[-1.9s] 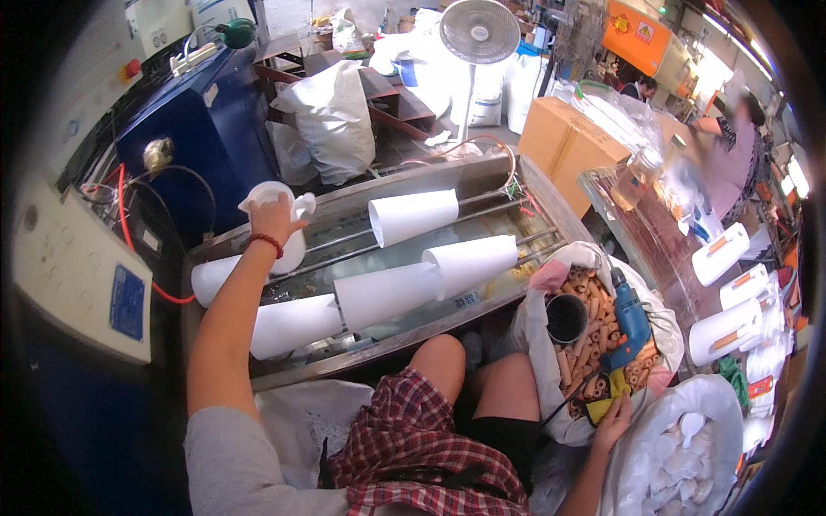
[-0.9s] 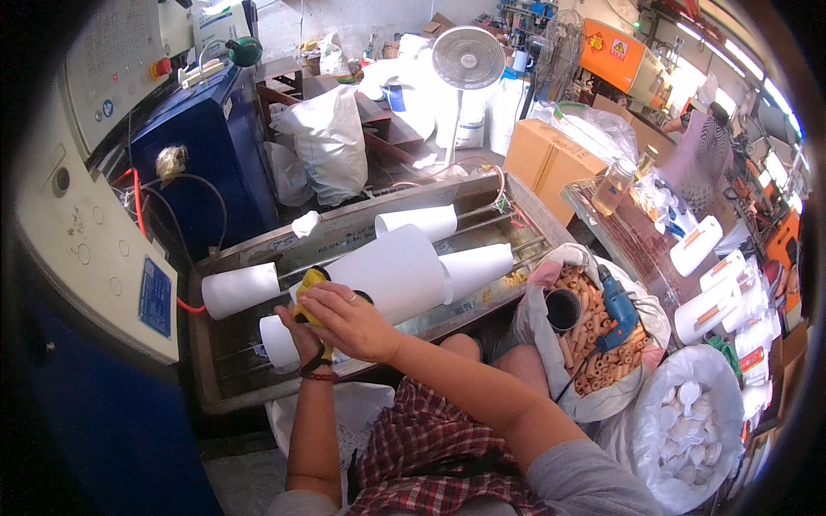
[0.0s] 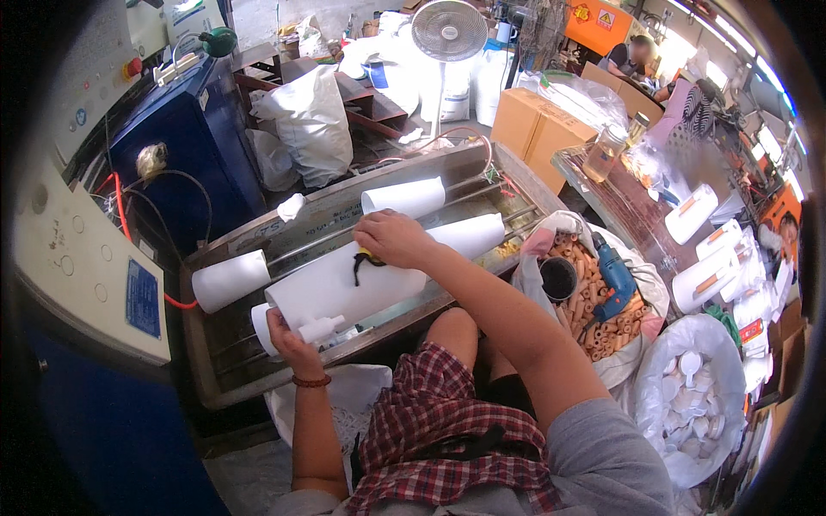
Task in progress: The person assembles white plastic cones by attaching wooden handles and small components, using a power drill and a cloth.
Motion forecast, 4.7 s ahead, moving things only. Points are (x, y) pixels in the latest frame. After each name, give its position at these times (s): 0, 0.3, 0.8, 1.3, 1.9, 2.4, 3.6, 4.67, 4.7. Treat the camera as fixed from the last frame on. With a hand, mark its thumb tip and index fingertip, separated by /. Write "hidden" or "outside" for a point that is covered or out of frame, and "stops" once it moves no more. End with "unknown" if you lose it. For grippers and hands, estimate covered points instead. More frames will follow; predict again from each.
white plastic cone pitcher: (343, 289) (346, 286) (367, 289) (334, 313) (381, 348) (421, 362) (460, 387) (474, 386) (474, 387)
yellow and black cloth: (368, 254) (359, 253) (431, 307) (458, 267) (462, 315) (616, 366) stops
left hand: (282, 332)/(289, 304) (261, 313)/(289, 294) (279, 313)/(316, 297) (261, 331)/(291, 314) (297, 340)/(333, 330) (318, 340)/(355, 334) (424, 373)/(398, 338) (445, 388)/(406, 336) (446, 389)/(408, 335)
right hand: (356, 249)/(357, 242) (363, 311)/(348, 285) (424, 307)/(424, 285) (469, 306)/(464, 296) (472, 325)/(477, 322) (613, 335)/(624, 331) (444, 352)/(435, 337) (437, 350)/(437, 349) (439, 350)/(438, 353)

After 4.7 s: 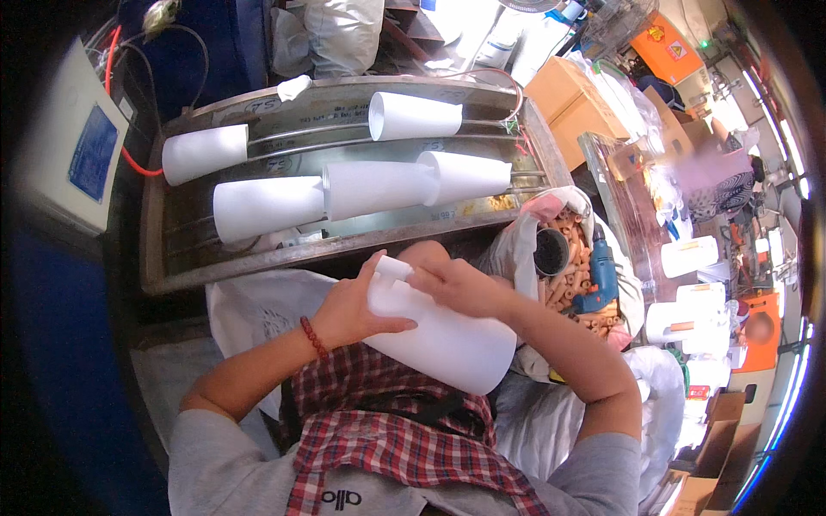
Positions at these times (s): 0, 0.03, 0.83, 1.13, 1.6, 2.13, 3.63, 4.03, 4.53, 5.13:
white plastic cone pitcher: (441, 335) (442, 337) (437, 334) (440, 339) (408, 331) (410, 289) (371, 166) (346, 182) (336, 183) (315, 170)
wooden handle: (419, 277) (419, 280) (414, 272) hidden hidden hidden (330, 219) (319, 237) (308, 239) (294, 232)
small white plastic lid: hidden hidden hidden hidden (665, 397) (644, 399) (458, 214) (411, 202) (395, 214) (385, 189)
left hand: (410, 329)/(383, 254) (411, 329)/(385, 254) (409, 319)/(391, 248) (405, 327)/(385, 254) (406, 305)/(426, 244) (405, 239)/(398, 226) (350, 210)/(348, 202) (335, 226)/(343, 225) (325, 229)/(334, 227) (310, 217)/(318, 213)
right hand: (415, 282)/(413, 281) (417, 283)/(413, 286) (409, 282)/(415, 272) (405, 285)/(414, 284) (439, 295)/(441, 291) (621, 403)/(641, 397) (438, 241)/(447, 189) (418, 230)/(407, 192) (418, 233)/(392, 204) (381, 221)/(403, 159)

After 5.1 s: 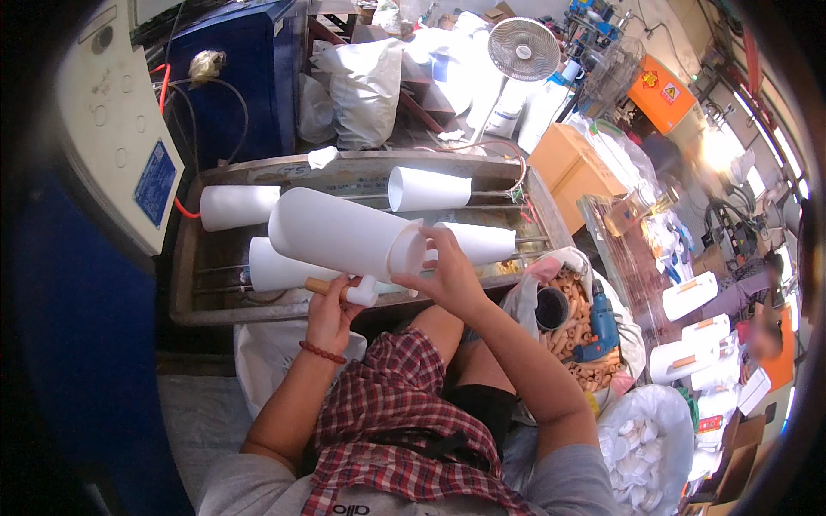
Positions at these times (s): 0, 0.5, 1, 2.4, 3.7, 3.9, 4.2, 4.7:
white plastic cone pitcher: (346, 236) (347, 238) (337, 234) (454, 387) (455, 377) stops
blue power drill: (603, 322) (603, 322) (603, 322) (603, 322) (586, 375) (561, 371) (544, 369) (543, 372)
wooden handle: (324, 288) (322, 287) (317, 286) (423, 341) (447, 339) stops
small screw: hidden hidden hidden hidden (528, 279) (506, 284) (469, 292) (480, 290)
left hand: (342, 276)/(348, 272) (338, 274)/(345, 273) (335, 274)/(342, 271) (436, 335)/(438, 331) (524, 282)/(522, 281) (482, 274)/(480, 273) (465, 284)/(465, 283) (477, 282)/(477, 281)
right hand: (402, 281)/(421, 231) (416, 282)/(406, 239) (395, 296)/(421, 242) (598, 360)/(593, 357) (589, 403)/(574, 395) (569, 396)/(551, 390) (556, 395)/(538, 391) (556, 397)/(538, 393)

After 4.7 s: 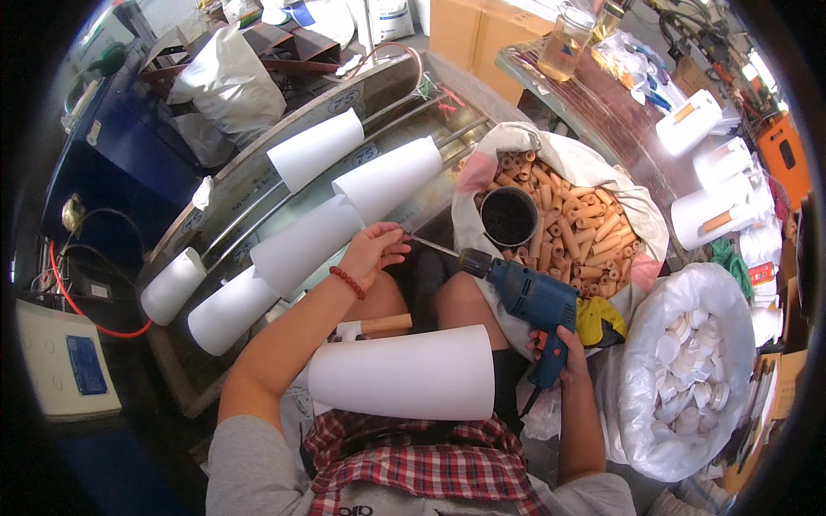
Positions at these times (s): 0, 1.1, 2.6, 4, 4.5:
white plastic cone pitcher: (401, 374) (396, 400) (412, 380) (385, 448) (388, 472)
blue power drill: (534, 299) (529, 304) (518, 321) (595, 200) (593, 199)
wooden handle: (386, 324) (363, 352) (393, 321) (332, 417) (318, 445)
left hand: (397, 230)/(399, 228) (369, 366)/(359, 350) (377, 338)/(373, 316) (326, 375)/(328, 331) (265, 330)/(266, 296)
right hand: (561, 326)/(541, 321) (565, 323)/(539, 327) (552, 341)/(535, 338) (581, 228)/(587, 224) (327, 403)/(320, 379)

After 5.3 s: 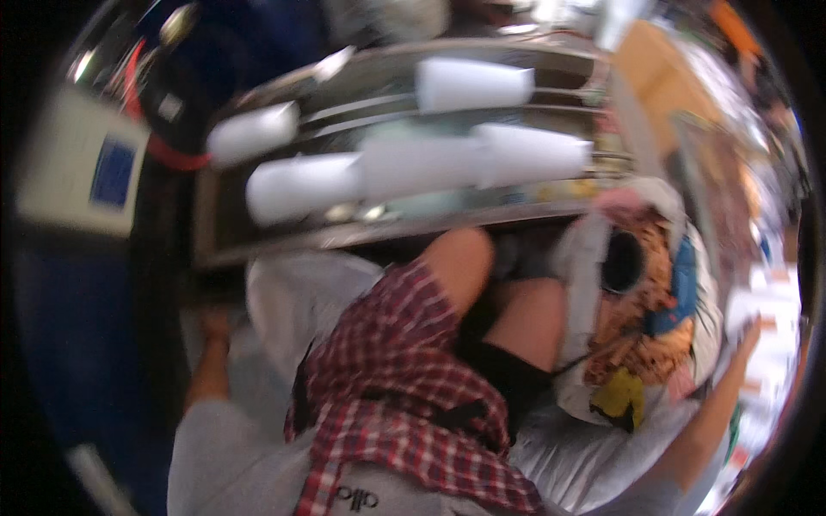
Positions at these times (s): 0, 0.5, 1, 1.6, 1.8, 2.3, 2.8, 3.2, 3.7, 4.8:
white plastic cone pitcher: (758, 316) (750, 296) stops
white plastic cone pitcher: (253, 134) (253, 134) (253, 134) (253, 134) (253, 134) (253, 134) (253, 134) (253, 134) (253, 134) (224, 82)
white plastic cone pitcher: hidden hidden (232, 320) (215, 333) (202, 344) (281, 355) (297, 322) (318, 92) (348, 90) (348, 90)
yellow and black cloth: (619, 397) (619, 397) (619, 397) (619, 397) (619, 397) (619, 397) (619, 397) (619, 397) (616, 364) (659, 286)
wooden handle: (761, 324) hidden hidden (749, 285) stops
left hand: (202, 316)/(191, 314) (271, 347)/(264, 327) (264, 323)/(255, 305) (265, 235)/(253, 211) (293, 241)/(300, 218) (301, 265)/(322, 252) (246, 284)/(277, 274) (239, 102)/(265, 102) (282, 89)/(290, 106) (237, 81)/(202, 74)
right hand: (740, 295)/(735, 292) (690, 299)/(697, 287) (603, 324)/(605, 292) (318, 370)/(299, 333) (280, 403)/(249, 373) (291, 390)/(266, 347) (301, 382)/(281, 329) (617, 348)/(644, 333) (607, 377)/(626, 367) (686, 308)/(682, 282)

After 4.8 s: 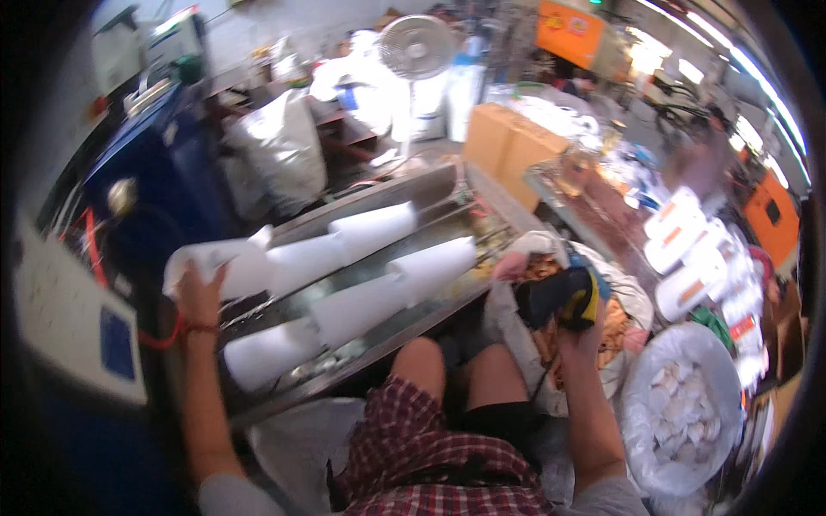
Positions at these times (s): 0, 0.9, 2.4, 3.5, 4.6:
white plastic cone pitcher: (217, 271) (292, 320) (325, 294) (396, 413) (429, 416)
yellow and black cloth: (561, 298) (314, 297) (384, 322) (581, 360) hidden
left hand: (220, 269)/(189, 262) (283, 341)/(256, 328) (285, 343)/(305, 324) (327, 394)/(334, 388) (385, 403)/(361, 373)
right hand: (597, 296)/(583, 283) (315, 294)/(318, 255) (367, 299)/(346, 295) (582, 363)/(593, 340) (511, 340)/(517, 326)

